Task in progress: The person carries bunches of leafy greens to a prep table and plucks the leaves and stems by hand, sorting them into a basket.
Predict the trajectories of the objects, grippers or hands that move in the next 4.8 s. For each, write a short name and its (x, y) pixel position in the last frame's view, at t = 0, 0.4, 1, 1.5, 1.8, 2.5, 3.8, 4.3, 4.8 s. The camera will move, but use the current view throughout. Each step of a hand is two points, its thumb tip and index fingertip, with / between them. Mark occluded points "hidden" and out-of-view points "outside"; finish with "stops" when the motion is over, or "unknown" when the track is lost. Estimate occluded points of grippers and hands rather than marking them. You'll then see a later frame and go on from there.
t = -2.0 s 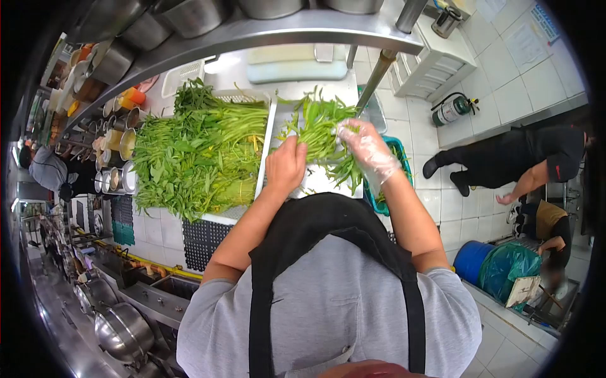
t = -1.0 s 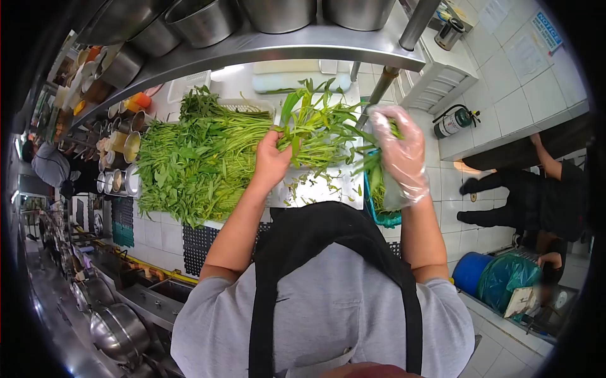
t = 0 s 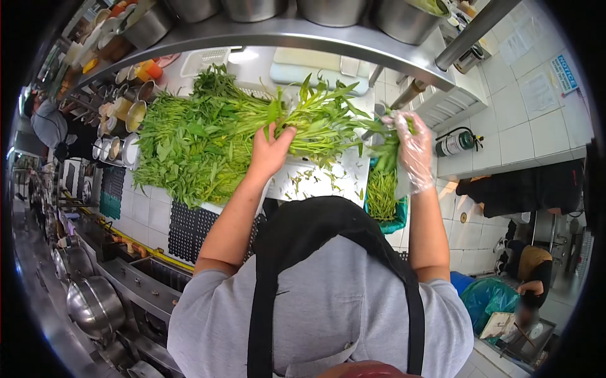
bunch of water spinach stalks: (314, 128) (328, 136) (345, 133) (344, 139) (342, 141) (340, 136) (340, 137) (334, 132) (331, 137)
handful of plucked leafy tops: (390, 144) (415, 160) (422, 165) (428, 166) (420, 156) (400, 150) (387, 159) (397, 159) (419, 165)
left hand: (291, 126)/(287, 120) (311, 136)/(308, 132) (317, 129)/(319, 133) (319, 135)/(319, 133) (316, 139)/(317, 134) (309, 145)/(314, 134) (321, 139)/(320, 132) (311, 134)/(309, 131) (309, 130)/(306, 127)
right hand: (396, 117)/(392, 115) (413, 138)/(416, 135) (418, 149)/(417, 147) (439, 132)/(442, 126) (413, 134)/(413, 123) (393, 137)/(393, 126) (385, 136)/(382, 129) (409, 129)/(404, 125) (431, 129)/(429, 124)

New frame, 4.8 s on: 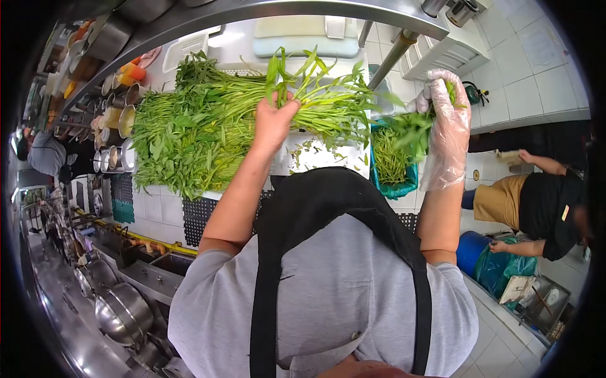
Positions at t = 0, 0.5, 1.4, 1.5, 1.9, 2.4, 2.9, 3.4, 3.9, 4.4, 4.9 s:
bunch of water spinach stalks: (320, 104) (324, 111) (315, 105) (319, 106) (322, 116) (324, 116) (319, 113) (325, 119) (318, 96) (334, 98) (325, 97)
handful of plucked leafy tops: (419, 125) (373, 114) (414, 125) (396, 126) (377, 114) (370, 142) (406, 126) (421, 128) (433, 130) (402, 99) (401, 109)
left hand: (295, 101)/(292, 98) (314, 111)/(311, 101) (297, 102)/(296, 99) (303, 104)/(302, 101) (317, 111)/(317, 109) (321, 108)/(321, 112) (301, 105)/(303, 105) (322, 113)/(326, 108) (306, 107)/(307, 90) (327, 111)/(328, 96) (315, 99)/(318, 94)
right hand: (428, 83)/(425, 78) (353, 107)/(346, 99) (415, 88)/(413, 84) (384, 96)/(386, 89) (351, 116)/(343, 105) (351, 116)/(349, 106) (402, 95)/(400, 87) (354, 103)/(353, 93) (441, 87)/(439, 84) (374, 113)/(360, 95) (417, 74)/(411, 72)

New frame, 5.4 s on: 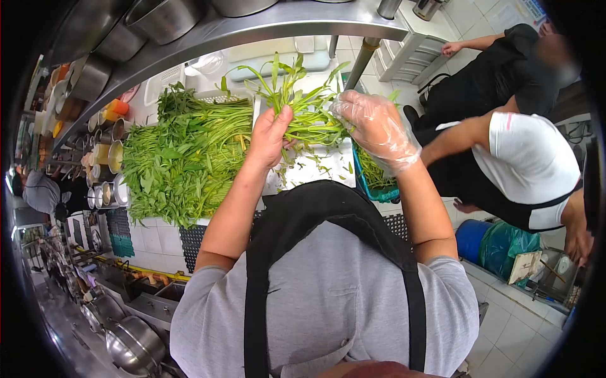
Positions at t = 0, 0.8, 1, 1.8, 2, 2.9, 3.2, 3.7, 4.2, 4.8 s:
bunch of water spinach stalks: (303, 113) (280, 114) (280, 106) (271, 118) (266, 118) (288, 117) (370, 123) (399, 153) hidden hidden
handful of plucked leafy tops: (371, 128) (381, 120) (366, 126) (350, 126) (378, 126) (368, 141) (450, 176) (459, 188) (324, 175) (116, 168)
left hand: (286, 105)/(295, 114) (256, 105)/(269, 113) (251, 102)/(268, 108) (247, 112)/(257, 123) (237, 115)/(250, 123) (264, 113)/(276, 129) (355, 125)/(361, 135) (403, 136)/(401, 145) (337, 162)/(334, 127) (113, 161)/(109, 148)
right hand: (354, 121)/(341, 111) (379, 97)/(379, 97) (359, 100)/(362, 96) (355, 92)/(354, 90) (379, 91)/(377, 91) (384, 107)/(379, 104) (475, 158)/(471, 150) (464, 167)/(463, 165) (314, 137)/(311, 130) (203, 177)/(213, 136)

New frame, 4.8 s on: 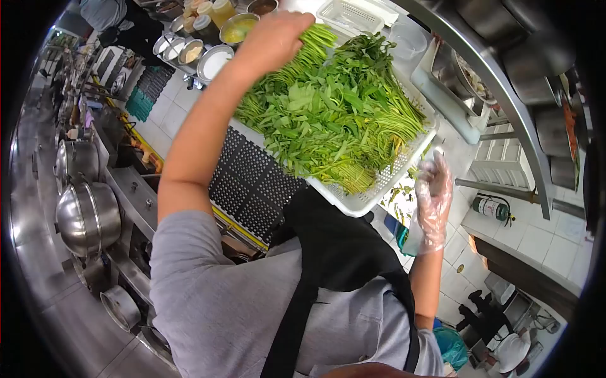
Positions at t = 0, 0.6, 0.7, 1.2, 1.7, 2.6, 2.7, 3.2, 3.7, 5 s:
handful of plucked leafy tops: (298, 55) (277, 61) (276, 60) (272, 45) (272, 45) (272, 45) (272, 45) hidden hidden hidden
left hand: (297, 43)/(309, 25) (260, 112)/(275, 77) (261, 110)/(275, 75) (238, 95)/(253, 68) (288, 71)/(276, 41) (284, 71)/(269, 45) (286, 70)/(270, 47) (272, 53)/(258, 45) (401, 140)/(398, 131) (399, 150)/(400, 137)
right hand: (416, 183)/(436, 154) (387, 192)/(398, 169) (380, 194)/(391, 170) (400, 203)/(409, 186) (312, 66)/(314, 60) (285, 54)/(290, 55) (288, 50)/(294, 52) (484, 198)/(489, 192) (456, 192)/(463, 174) (409, 106)/(416, 101)

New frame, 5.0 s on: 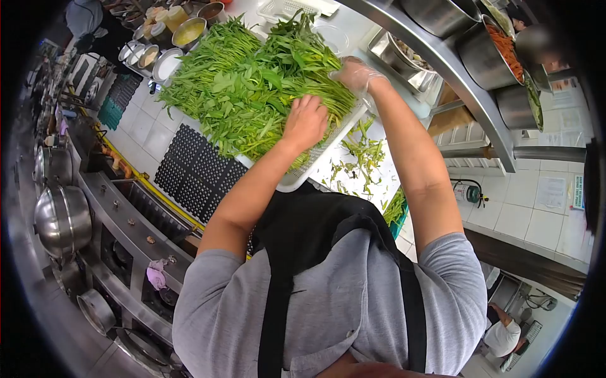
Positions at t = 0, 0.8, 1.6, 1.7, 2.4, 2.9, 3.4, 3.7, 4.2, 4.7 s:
leafy bunch of water spinach: (308, 61) (314, 54) (303, 59) (305, 59) (376, 71) (387, 148) (386, 155) (388, 153) (393, 152) (386, 147)
left hand: (324, 120)/(324, 108) (339, 113)/(341, 103) (343, 116)/(341, 105) (341, 116)/(339, 112) (347, 102)/(336, 79) (365, 132)/(356, 128) (323, 161)/(318, 154) (323, 162)/(321, 158) (318, 150)/(313, 146) (345, 155)/(337, 142)
right hand: (330, 77)/(341, 73) (338, 87)/(340, 85) (335, 86)/(337, 79) (333, 83)/(336, 78) (405, 117)/(413, 111) (373, 179)/(370, 182) (373, 184)/(370, 184) (376, 184)/(372, 183) (384, 182)/(378, 180) (380, 176)/(373, 176)

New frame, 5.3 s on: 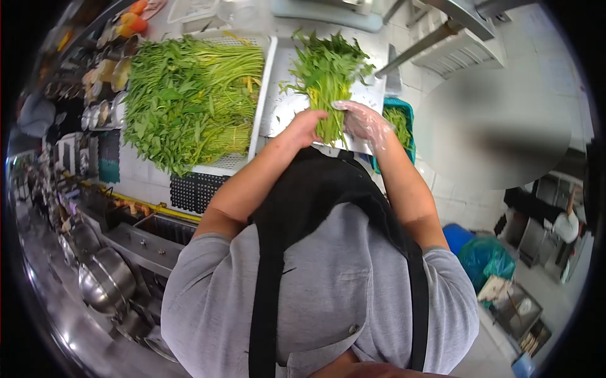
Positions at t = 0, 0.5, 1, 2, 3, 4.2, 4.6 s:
leafy bunch of water spinach: (329, 80) (323, 74) (336, 68) (353, 66) (361, 68) (335, 49) (373, 64)
half bunch of water spinach: hidden (364, 84) (361, 87) (395, 126) stops
left hand: (327, 111)/(336, 112) (323, 108)/(323, 113) (316, 99)/(315, 109) (321, 95)/(320, 103) (332, 97)/(328, 105) (306, 82)/(311, 84) (333, 103)/(326, 96)
right hand: (334, 106)/(325, 106) (348, 104)/(343, 107) (345, 107)/(341, 108) (360, 109)/(361, 95) (394, 77)/(391, 69) (441, 79)/(434, 77) (387, 90)/(380, 78)

